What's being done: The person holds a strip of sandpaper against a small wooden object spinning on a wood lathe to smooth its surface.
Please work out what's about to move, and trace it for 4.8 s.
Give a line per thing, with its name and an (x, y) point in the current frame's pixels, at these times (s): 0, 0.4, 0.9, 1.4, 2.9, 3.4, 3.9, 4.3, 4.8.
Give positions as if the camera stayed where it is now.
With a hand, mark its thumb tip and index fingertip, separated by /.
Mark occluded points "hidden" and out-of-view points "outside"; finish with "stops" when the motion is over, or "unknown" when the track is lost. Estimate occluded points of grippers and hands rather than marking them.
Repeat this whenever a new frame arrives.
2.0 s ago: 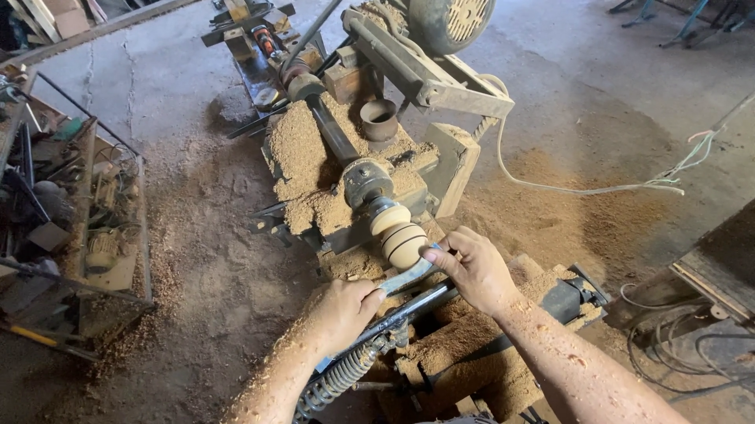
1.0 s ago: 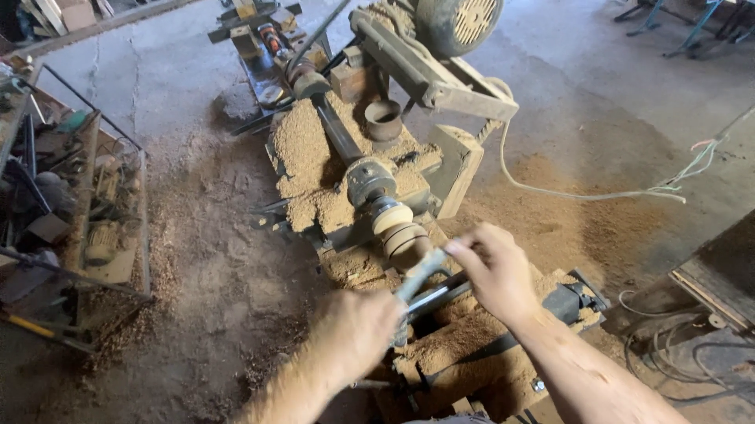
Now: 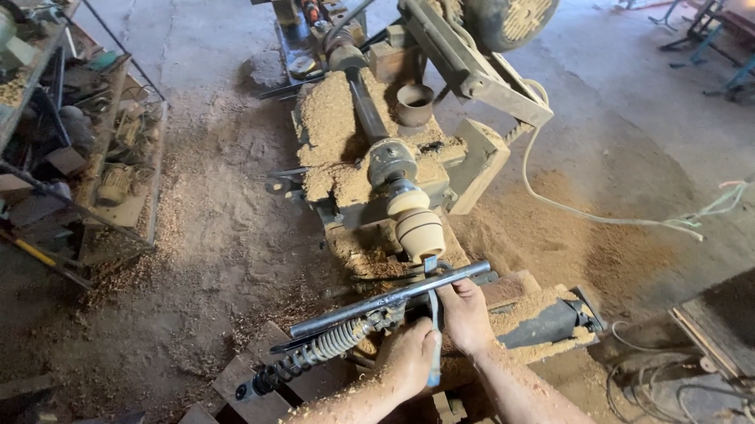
flat blue-grey strip: (434, 320) (460, 350) (438, 263) hidden (405, 254) (403, 237) (409, 240) (412, 241) (413, 246)
left hand: (433, 332)/(433, 349) (463, 366)/(459, 381) (483, 344)/(492, 341) (484, 318)/(493, 326) (383, 269)/(381, 281) (391, 237)/(384, 252) (394, 246)/(390, 261) (395, 242)/(392, 260) (402, 256)/(393, 265)
right hand: (435, 277)/(423, 284) (458, 302)/(444, 315) (430, 264)/(445, 257) (430, 252)/(448, 264) (439, 242)/(454, 257) (429, 218)/(443, 249) (440, 228)/(450, 255) (439, 223)/(450, 248) (441, 229)/(447, 254)

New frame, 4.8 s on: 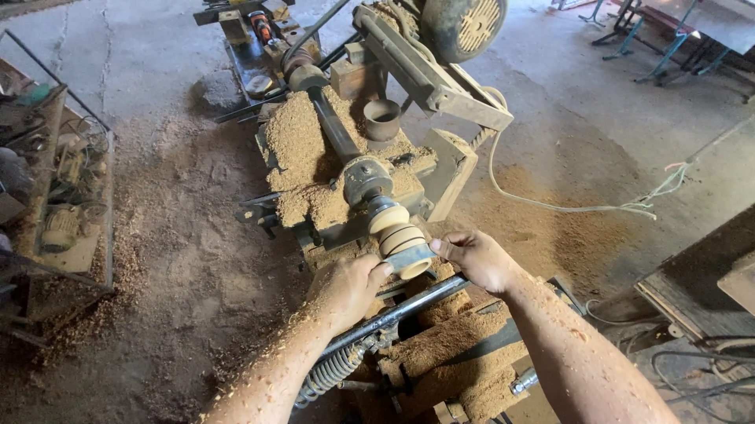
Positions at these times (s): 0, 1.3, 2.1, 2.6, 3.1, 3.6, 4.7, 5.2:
flat blue-grey strip: (399, 260) (387, 242) (385, 252) (390, 249) (385, 239) (387, 257) (388, 234) (387, 231)
left hand: (389, 271)/(381, 281) (373, 252)/(365, 271) (372, 253)/(370, 271) (380, 251)/(373, 257) (380, 242)/(369, 251) (386, 256)/(370, 271) (366, 255)/(383, 224) (361, 255)/(378, 222)
right hand: (425, 240)/(435, 265) (411, 223)/(425, 246) (410, 226)/(422, 251) (407, 238)/(421, 259) (399, 223)/(414, 247) (401, 245)/(427, 263) (404, 212)/(418, 231) (392, 211)/(405, 231)

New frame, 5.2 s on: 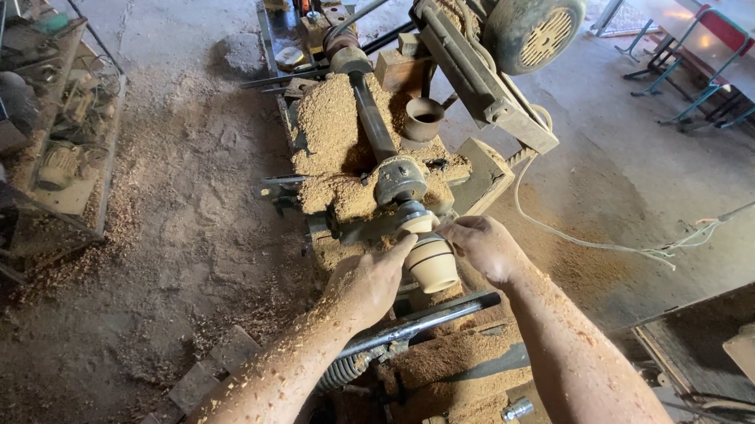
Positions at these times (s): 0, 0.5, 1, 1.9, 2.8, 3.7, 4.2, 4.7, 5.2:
flat blue-grey strip: (421, 246) (432, 249) (447, 262) (438, 259) (415, 227) (409, 226) (410, 218) (412, 216) (407, 222)
left hand: (392, 268)/(415, 236) (399, 273)/(425, 242) (407, 283)/(446, 258) (413, 276)/(431, 256) (403, 244)/(420, 228) (399, 233)/(406, 216) (403, 215)/(396, 215) (407, 220)/(392, 220) (400, 232)/(389, 229)
right hand: (429, 226)/(438, 249) (454, 240)/(462, 269) (461, 249)/(476, 284) (463, 245)/(467, 271) (442, 226)/(463, 233) (443, 212)/(464, 232) (435, 201)/(435, 218) (435, 200)/(431, 212) (435, 213)/(447, 230)

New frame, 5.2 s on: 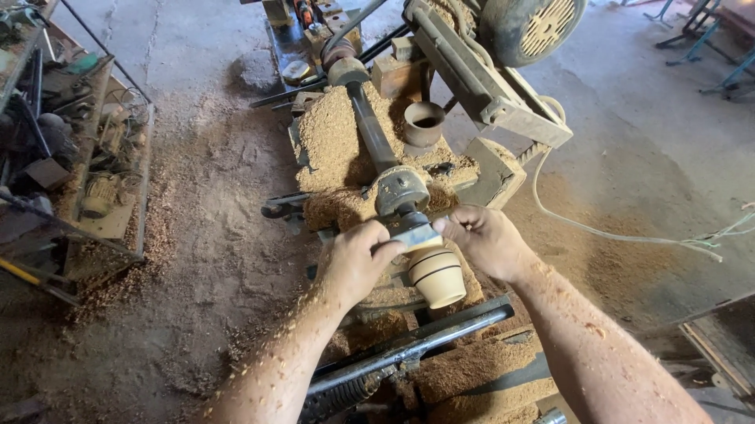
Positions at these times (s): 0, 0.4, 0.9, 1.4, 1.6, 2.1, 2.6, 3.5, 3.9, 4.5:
flat blue-grey strip: (406, 238) (410, 241) (409, 243) (405, 233) (404, 235) (420, 253) (417, 256) (421, 263) (436, 291) (430, 279)
left hand: (400, 248)/(389, 246) (405, 248)/(388, 244) (408, 246)/(392, 251) (399, 240)/(386, 234) (396, 244)/(387, 244) (415, 258)/(417, 253) (407, 273)/(417, 264) (413, 281)/(416, 270) (422, 301)/(431, 292) (417, 291)/(423, 286)
right hand: (434, 227)/(449, 244) (439, 232)/(458, 240) (439, 234)/(460, 242) (431, 222)/(447, 238) (430, 229)/(447, 248) (449, 240)/(464, 267) (445, 245)/(462, 270) (448, 254)/(465, 283) (464, 277)/(485, 310) (456, 269)/(480, 301)

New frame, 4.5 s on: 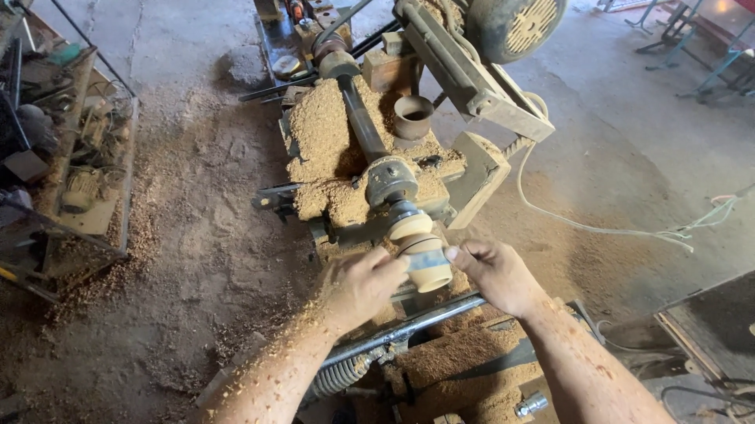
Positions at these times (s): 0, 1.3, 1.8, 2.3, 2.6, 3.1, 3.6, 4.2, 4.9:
flat blue-grey strip: (418, 261) (419, 290) (280, 284) (238, 351) (234, 382) (231, 400) (229, 347) (233, 324) (357, 267)
left hand: (405, 275)/(411, 270) (413, 307)/(415, 302) (265, 312)/(263, 292) (214, 379)/(220, 360) (209, 411)/(217, 393) (208, 422)/(215, 404) (205, 366)/(214, 352) (207, 344)/(226, 321) (338, 243)/(348, 240)
right hand: (442, 250)/(464, 280) (451, 282)/(469, 297) outside outside outside outside outside (272, 329)/(294, 335) (261, 323)/(274, 342)

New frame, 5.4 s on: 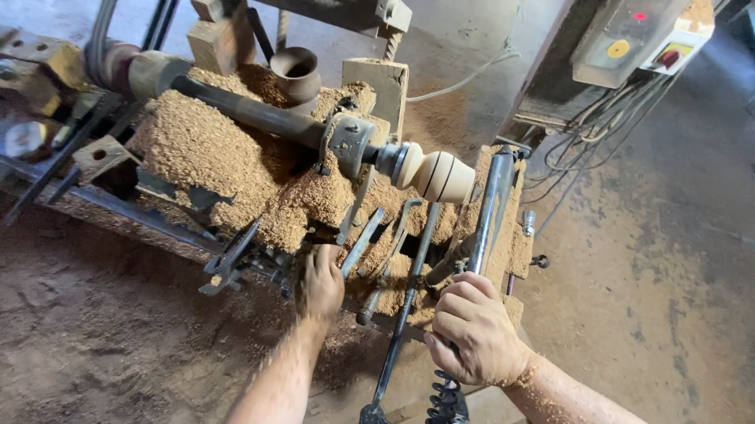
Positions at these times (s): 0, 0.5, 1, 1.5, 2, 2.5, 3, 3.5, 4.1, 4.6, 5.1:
reddish-brown sandpaper piece: hidden (425, 270) (491, 177) (507, 169) (524, 172) (493, 172) (465, 171) (503, 176) (478, 174) (475, 184) (504, 182)
left hand: (332, 264)/(333, 251) (409, 303)/(413, 269) (506, 195)/(505, 175) (516, 184)/(514, 151) (531, 182)/(529, 155) (497, 179)/(494, 163) (468, 183)/(463, 161) (507, 193)/(506, 166) (484, 173)/(476, 147) (471, 176)/(457, 162) (510, 191)/(501, 156)
right hand: (427, 333)/(445, 336) (489, 360)/(462, 312) (525, 179)/(511, 157) (543, 177)/(529, 148) (561, 169)/(531, 148) (529, 183)/(502, 154) (504, 180)/(480, 149) (537, 190)/(512, 164) (514, 170)/(491, 150) (496, 159)/(474, 150) (538, 178)/(512, 161)

